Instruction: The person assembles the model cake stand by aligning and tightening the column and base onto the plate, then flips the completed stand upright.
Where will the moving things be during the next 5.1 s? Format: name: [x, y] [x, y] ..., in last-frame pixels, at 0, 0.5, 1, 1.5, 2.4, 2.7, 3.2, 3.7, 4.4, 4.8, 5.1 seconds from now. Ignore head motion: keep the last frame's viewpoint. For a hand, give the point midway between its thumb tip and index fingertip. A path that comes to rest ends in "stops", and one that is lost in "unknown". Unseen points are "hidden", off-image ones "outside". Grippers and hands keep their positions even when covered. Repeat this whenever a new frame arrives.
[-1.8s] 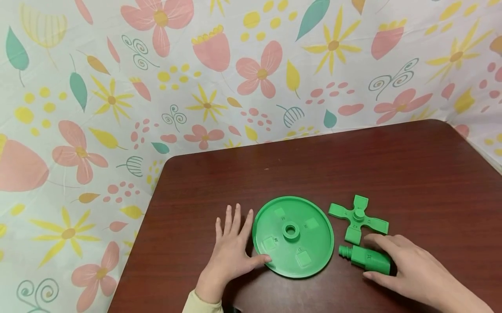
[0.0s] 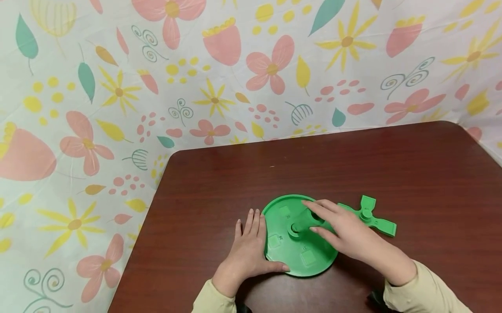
green threaded column: [304, 222] [297, 224] stops
right hand: [314, 217] [302, 219] [300, 221] [297, 218] [298, 219] [297, 217] [296, 216] [298, 219] [297, 214] [298, 218] [297, 219]

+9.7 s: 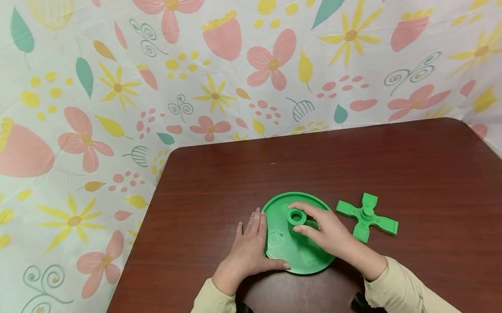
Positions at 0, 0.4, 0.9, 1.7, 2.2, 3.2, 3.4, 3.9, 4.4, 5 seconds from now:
green cross-shaped base: [367, 216] [367, 216] [367, 216] [368, 212] [356, 204] [295, 208] [294, 209] [292, 209] [296, 214] [297, 214]
right hand: [299, 217] [334, 212] [391, 220] [396, 216] [375, 196] [297, 228] [290, 235] [288, 228] [312, 191] [328, 209]

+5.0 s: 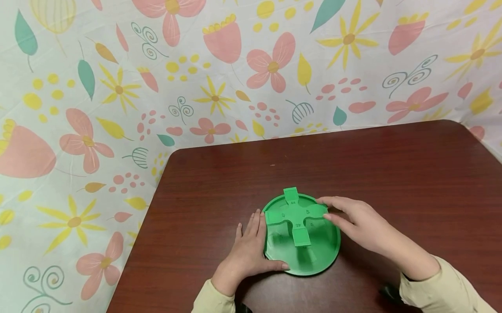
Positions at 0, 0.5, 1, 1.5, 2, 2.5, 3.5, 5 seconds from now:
right hand: [327, 210] [322, 234] [320, 234] [327, 197] [328, 208] [322, 234] [323, 200] [313, 238]

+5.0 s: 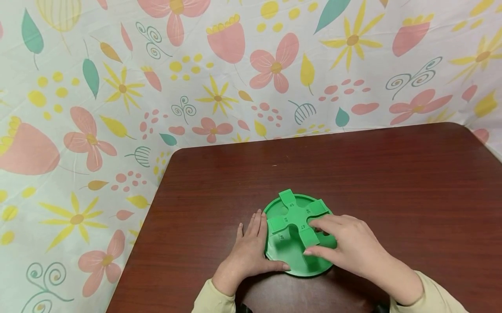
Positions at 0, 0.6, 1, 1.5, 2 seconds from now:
right hand: [315, 239] [329, 206] [333, 218] [333, 231] [331, 233]

